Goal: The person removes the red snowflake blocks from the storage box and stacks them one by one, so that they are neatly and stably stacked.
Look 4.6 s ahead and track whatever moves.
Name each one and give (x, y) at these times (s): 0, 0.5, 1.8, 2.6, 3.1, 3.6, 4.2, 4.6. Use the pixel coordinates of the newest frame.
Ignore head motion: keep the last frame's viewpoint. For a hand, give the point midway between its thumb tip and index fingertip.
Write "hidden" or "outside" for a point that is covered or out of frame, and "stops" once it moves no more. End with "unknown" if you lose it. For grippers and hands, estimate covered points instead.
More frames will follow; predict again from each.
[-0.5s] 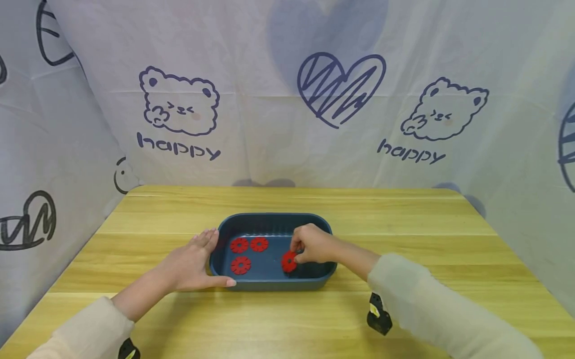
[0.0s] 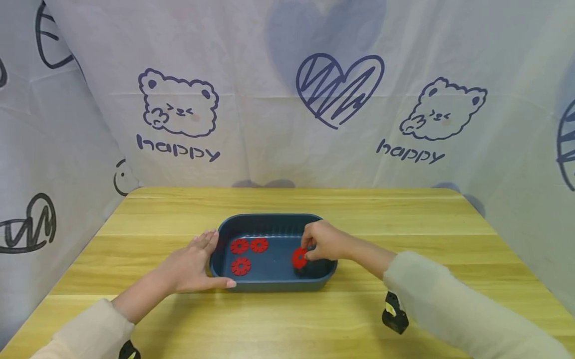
red snowflake block: (300, 258) (314, 249) (361, 244) (366, 258) stops
right hand: (302, 250) (316, 244) (362, 242) (369, 255) stops

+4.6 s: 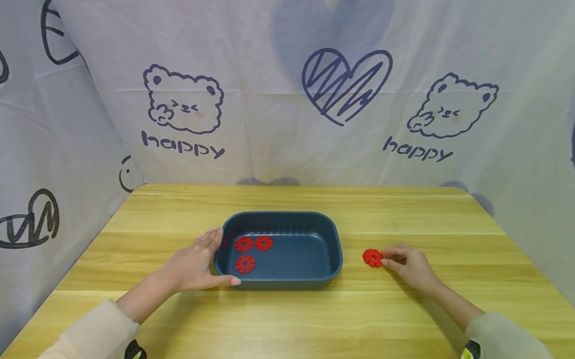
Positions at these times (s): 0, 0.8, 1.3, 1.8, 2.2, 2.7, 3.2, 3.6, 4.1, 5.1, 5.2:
right hand: (375, 254) (373, 257) (374, 253) (358, 223) (336, 213) (308, 214) (281, 224) (269, 234) (271, 238) (271, 242) (273, 243)

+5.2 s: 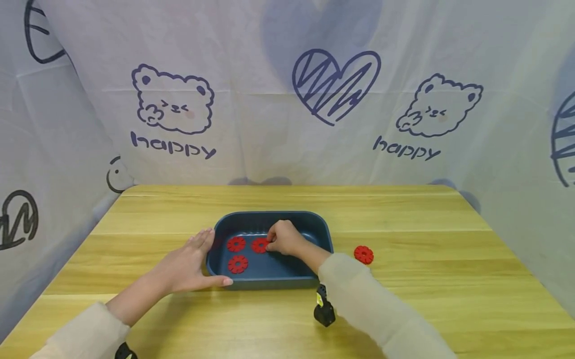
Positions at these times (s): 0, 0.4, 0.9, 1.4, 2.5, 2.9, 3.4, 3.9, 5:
red snowflake block: (261, 245) (268, 249) (278, 252) (287, 257) (306, 255) (313, 252) (324, 247) (338, 245) (363, 250)
right hand: (266, 242) (274, 244) (283, 247) (289, 249) (307, 246) (314, 244) (326, 240) (341, 239) (365, 246)

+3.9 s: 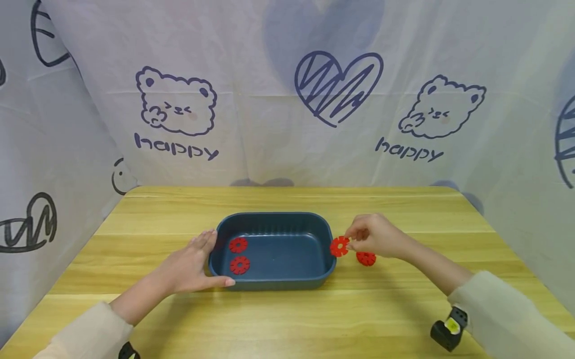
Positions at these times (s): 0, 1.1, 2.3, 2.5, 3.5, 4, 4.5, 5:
red snowflake block: (340, 246) (365, 251) (365, 254) stops
right hand: (343, 241) (367, 248) (368, 253) (368, 253) (368, 253) (369, 236) (347, 213) (320, 208)

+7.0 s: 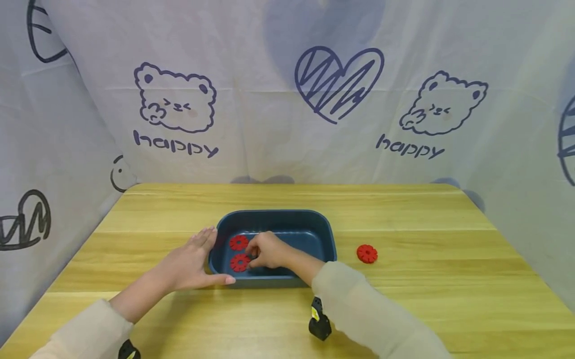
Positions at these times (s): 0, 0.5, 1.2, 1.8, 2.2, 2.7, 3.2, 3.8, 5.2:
red snowflake block: (240, 262) (239, 263) (245, 265) (257, 265) (268, 263) (280, 261) (290, 257) (299, 256) (334, 231)
right hand: (247, 257) (247, 257) (251, 258) (263, 257) (272, 256) (282, 254) (291, 249) (301, 247) (336, 227)

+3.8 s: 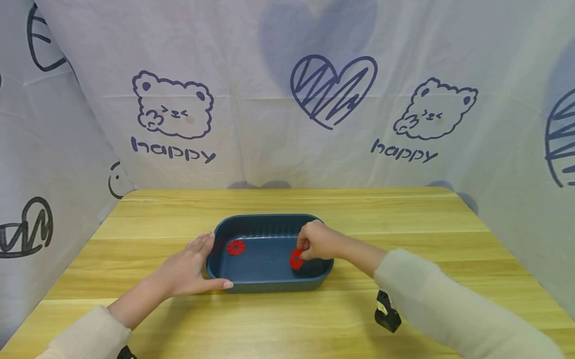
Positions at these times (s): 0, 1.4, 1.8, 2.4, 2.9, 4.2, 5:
red snowflake block: (296, 259) (331, 234) (341, 229) (353, 239) (360, 249) (363, 255) (362, 256)
right hand: (298, 251) (333, 230) (344, 227) (356, 237) (363, 245) (366, 252) (365, 252)

